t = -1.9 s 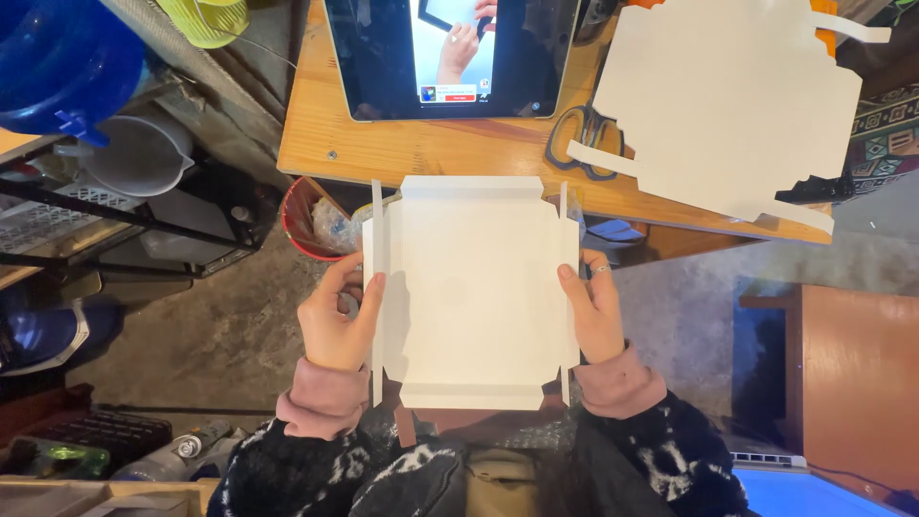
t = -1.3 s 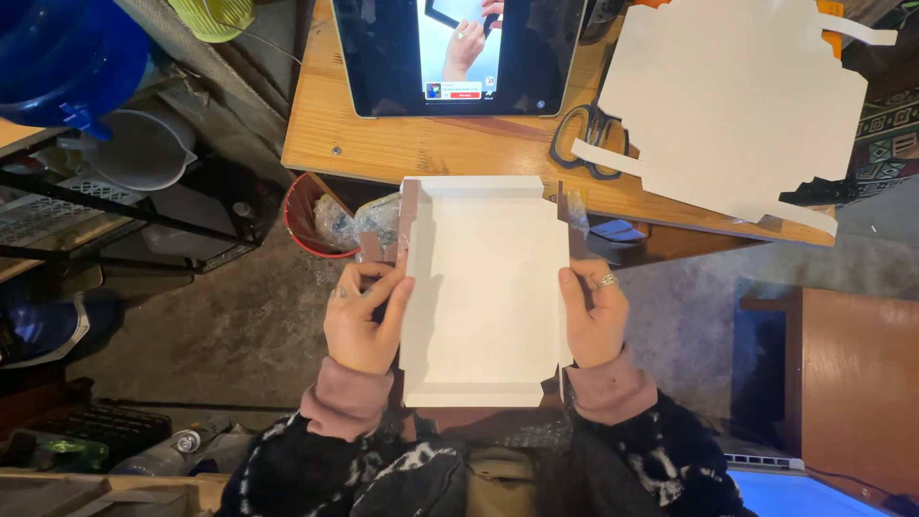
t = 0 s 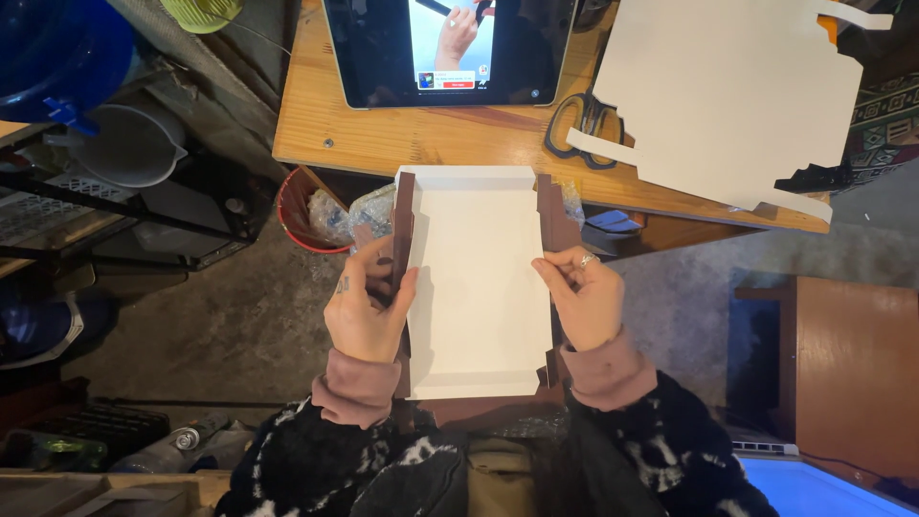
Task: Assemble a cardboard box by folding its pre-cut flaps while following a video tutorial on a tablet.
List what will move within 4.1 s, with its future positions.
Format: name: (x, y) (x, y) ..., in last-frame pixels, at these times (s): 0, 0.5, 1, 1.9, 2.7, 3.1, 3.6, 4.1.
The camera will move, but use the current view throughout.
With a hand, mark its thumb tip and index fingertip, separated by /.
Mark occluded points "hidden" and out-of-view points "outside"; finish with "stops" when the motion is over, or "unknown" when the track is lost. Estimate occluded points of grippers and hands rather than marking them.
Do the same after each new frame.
left hand: (412, 271)/(387, 242) (421, 276)/(410, 266) (385, 272)/(378, 260) (431, 289)/(384, 253) (401, 274)/(391, 238) (396, 276)/(388, 244) (412, 286)/(379, 241) (398, 284)/(383, 257)
right hand: (539, 260)/(544, 259) (544, 259)/(547, 264) (561, 265)/(562, 261) (533, 281)/(550, 264) (543, 263)/(561, 246) (531, 272)/(560, 244) (536, 269)/(558, 230) (567, 241)/(557, 210)

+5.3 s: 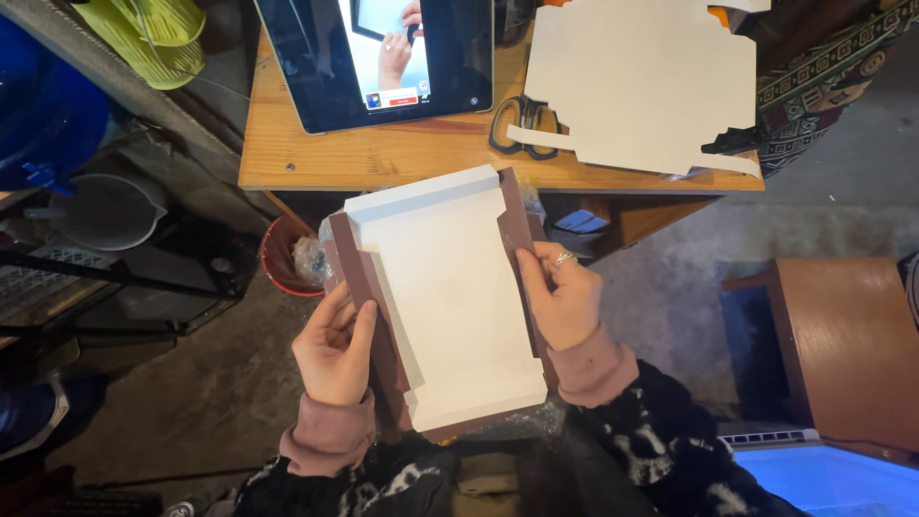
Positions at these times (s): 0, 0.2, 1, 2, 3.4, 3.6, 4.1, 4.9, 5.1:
left hand: (370, 305)/(354, 276) (377, 308)/(357, 279) (368, 299)/(336, 240) (376, 305)/(372, 228) (383, 336)/(370, 300) (382, 360)/(370, 299) (385, 360)/(372, 298) (376, 268)/(366, 229) (374, 268)/(379, 230)
right hand: (524, 259)/(524, 256) (518, 259)/(525, 257) (509, 276)/(514, 210) (508, 274)/(491, 224) (509, 299)/(507, 254) (511, 299)/(503, 254) (513, 315)/(507, 265) (493, 242)/(506, 253) (503, 245)/(486, 217)

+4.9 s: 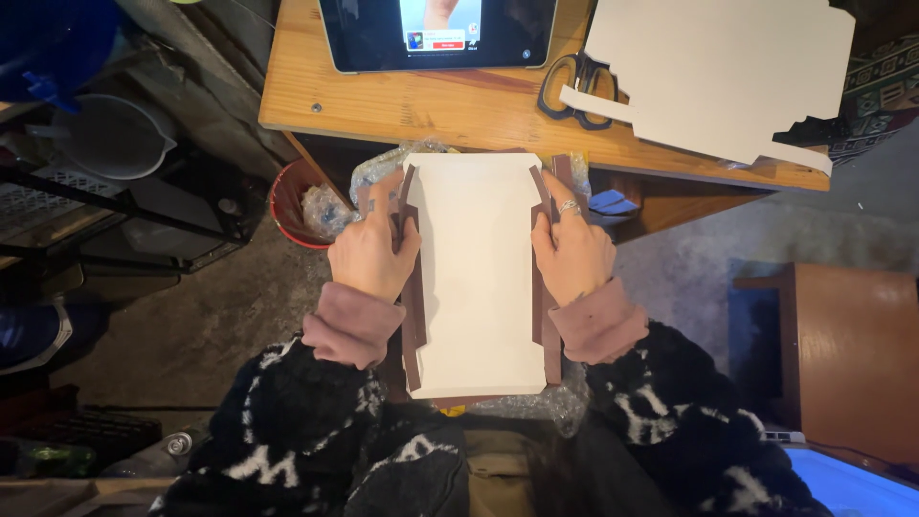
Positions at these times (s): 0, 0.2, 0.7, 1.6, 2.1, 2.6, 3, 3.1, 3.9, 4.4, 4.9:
brown and white cardboard box blank: (474, 276) (473, 274) (477, 273) (477, 279) (483, 294) (479, 280) (474, 286) (475, 290) stops
left hand: (405, 228)/(399, 183) (403, 227)/(412, 187) (405, 220)/(420, 197) (401, 221)/(417, 202) (400, 267)/(407, 277) (396, 221)/(407, 214) (402, 214)/(417, 203) (406, 217)/(419, 210) (406, 226)/(420, 214) (405, 226)/(413, 215) (396, 225)/(387, 219)
right hand: (536, 214)/(549, 227) (546, 218)/(531, 184) (544, 216)/(524, 181) (542, 214)/(526, 192) (572, 259)/(588, 249) (552, 203)/(564, 187) (528, 206)/(514, 199) (527, 209)/(514, 204) (524, 212)/(517, 210) (524, 211)/(523, 211) (529, 213)/(582, 177)

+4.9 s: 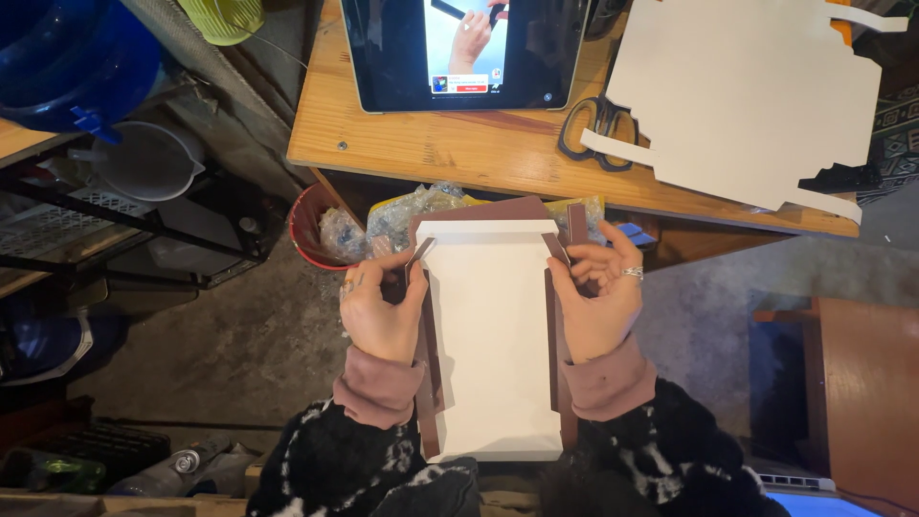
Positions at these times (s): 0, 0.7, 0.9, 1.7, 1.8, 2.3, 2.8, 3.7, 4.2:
brown and white cardboard box blank: (491, 342) (491, 343) (494, 344) (493, 356) (494, 358) (498, 350) (498, 352) (496, 354) (499, 365)
left hand: (417, 267)/(408, 262) (421, 270)/(413, 268) (425, 271)/(419, 270) (426, 285)/(412, 284) (427, 288)/(416, 289) (436, 269)/(428, 276) (440, 269)/(436, 272) (436, 273)/(433, 277) (444, 278)/(452, 271)
right hand: (549, 260)/(604, 227) (545, 262)/(582, 239) (541, 264)/(573, 247) (536, 276)/(558, 252) (538, 277)/(560, 257) (546, 265)/(558, 239) (541, 259)/(555, 250) (549, 261)/(543, 265) (550, 271)/(548, 263)

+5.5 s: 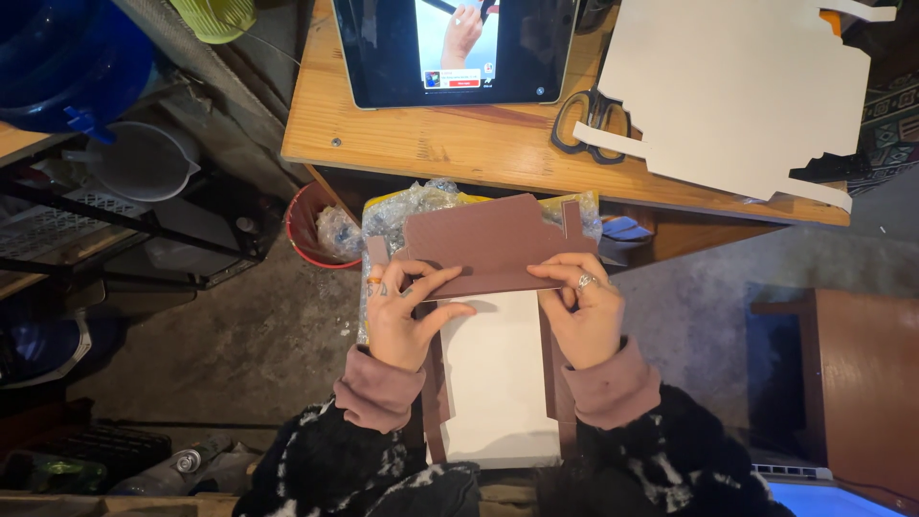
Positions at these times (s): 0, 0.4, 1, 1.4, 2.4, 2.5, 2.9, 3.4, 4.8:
left hand: (470, 306)/(457, 269) (453, 290)/(456, 263) (455, 299)/(403, 264) (456, 305)/(412, 273) (423, 285)/(427, 279) (423, 284)/(428, 275) (421, 285)/(431, 277) (422, 290)/(440, 281) (455, 291)/(454, 275)
right hand: (543, 282)/(535, 270) (542, 287)/(537, 267) (532, 291)/(531, 264) (539, 283)/(527, 271) (556, 280)/(530, 272) (557, 284)/(530, 276) (557, 283)/(526, 269) (549, 282)/(525, 278) (508, 286)/(512, 269)

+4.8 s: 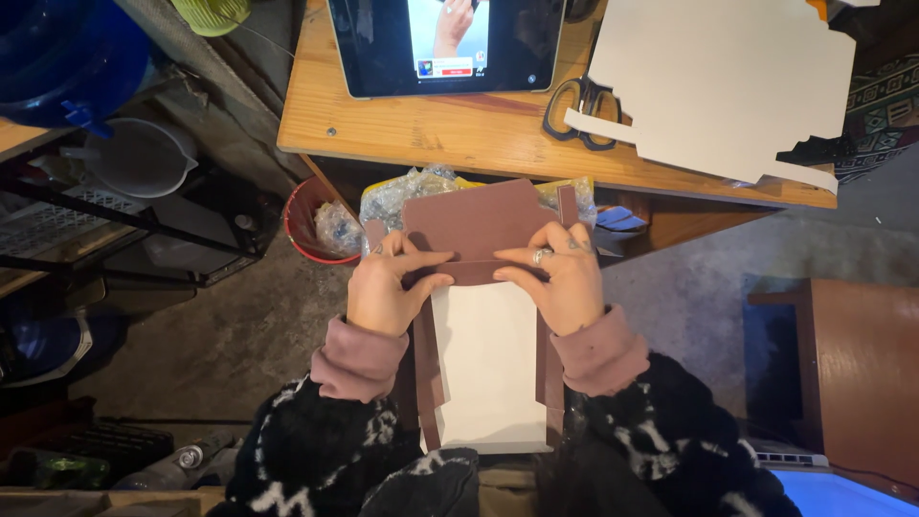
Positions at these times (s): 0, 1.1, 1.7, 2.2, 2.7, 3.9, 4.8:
left hand: (449, 274)/(448, 258) (423, 271)/(435, 272) (444, 278)/(440, 265) (433, 270)/(446, 267) (433, 271)/(440, 247) (430, 271)/(407, 268) (421, 279)/(421, 292)
right hand: (500, 269)/(504, 252) (478, 289)/(458, 281) (469, 294)/(464, 282) (477, 287)/(463, 279) (474, 275)/(465, 263) (477, 276)/(466, 266) (482, 289)/(476, 286)

